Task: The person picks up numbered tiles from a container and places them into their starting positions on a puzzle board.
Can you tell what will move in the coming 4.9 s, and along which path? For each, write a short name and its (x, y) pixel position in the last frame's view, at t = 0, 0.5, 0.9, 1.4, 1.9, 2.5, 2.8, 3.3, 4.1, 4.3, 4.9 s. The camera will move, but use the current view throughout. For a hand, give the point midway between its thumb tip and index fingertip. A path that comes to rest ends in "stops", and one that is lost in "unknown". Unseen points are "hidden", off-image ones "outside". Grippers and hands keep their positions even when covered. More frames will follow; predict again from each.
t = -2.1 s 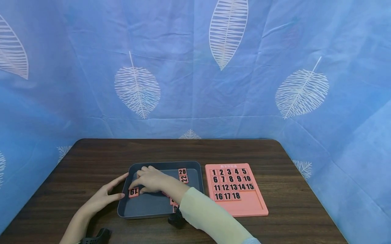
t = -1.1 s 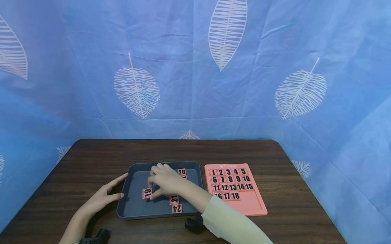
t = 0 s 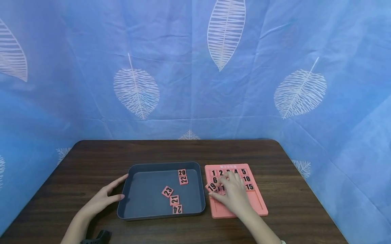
pink number 19 tile: (211, 187) (240, 191) (245, 195) stops
pink number 20 tile: (182, 172) (182, 172) (182, 172) (182, 172) (182, 172) (182, 172) (182, 172) (182, 172) (182, 173) (183, 172) (200, 175)
right hand: (218, 192) (244, 197) (250, 200) (251, 201) (250, 198) (207, 182) (191, 175) (186, 175) (187, 177) (188, 176) (204, 178)

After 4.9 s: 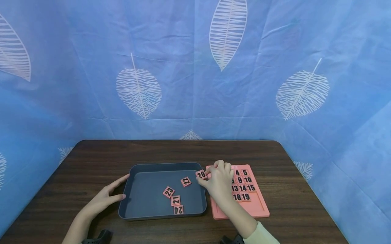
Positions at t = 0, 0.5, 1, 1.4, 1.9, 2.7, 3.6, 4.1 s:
pink number 20 tile: (201, 175) (225, 182) (247, 190) (254, 194) (254, 196) hidden (254, 197) (254, 197)
right hand: (205, 178) (230, 185) (251, 192) (259, 198) (259, 199) (228, 186) (185, 197) (182, 205)

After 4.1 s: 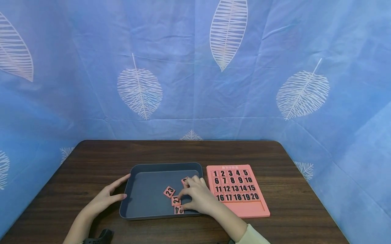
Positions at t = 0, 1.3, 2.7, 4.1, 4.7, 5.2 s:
pink number 21 tile: (176, 201) (176, 200) (220, 198) (222, 208) stops
right hand: (183, 205) (182, 203) (226, 204) (229, 209) (198, 183) (190, 182)

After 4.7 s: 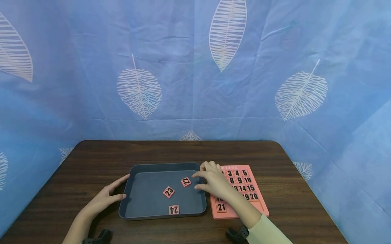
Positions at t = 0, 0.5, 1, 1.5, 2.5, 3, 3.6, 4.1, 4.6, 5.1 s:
pink number 22 tile: (186, 182) (186, 182) (186, 183) (191, 182) (225, 197) (233, 206) stops
right hand: (198, 183) (190, 182) (191, 183) (196, 185) (230, 202) (237, 212) (236, 210) (213, 194) (181, 190) (173, 192)

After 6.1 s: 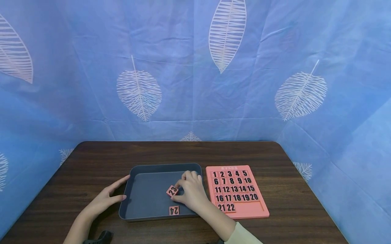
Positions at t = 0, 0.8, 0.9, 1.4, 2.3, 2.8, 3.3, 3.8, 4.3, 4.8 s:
pink number 23 tile: (172, 191) (208, 193) (214, 194) (235, 201) (240, 206) (240, 207) hidden hidden hidden hidden
right hand: (178, 194) (213, 197) (219, 198) (239, 206) (244, 211) (243, 205) (209, 193) (183, 202) (177, 208) (177, 211)

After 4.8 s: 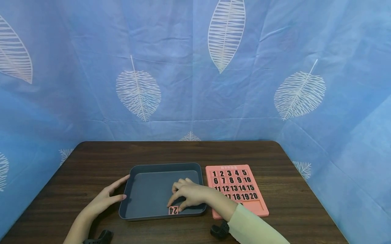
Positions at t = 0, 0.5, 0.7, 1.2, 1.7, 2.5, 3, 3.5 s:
pink number 24 tile: (173, 211) (178, 204) (183, 200) (206, 195) (231, 199) (249, 203) (251, 206) hidden
right hand: (177, 210) (183, 204) (189, 201) (213, 197) (237, 202) (253, 209) (253, 211) unknown

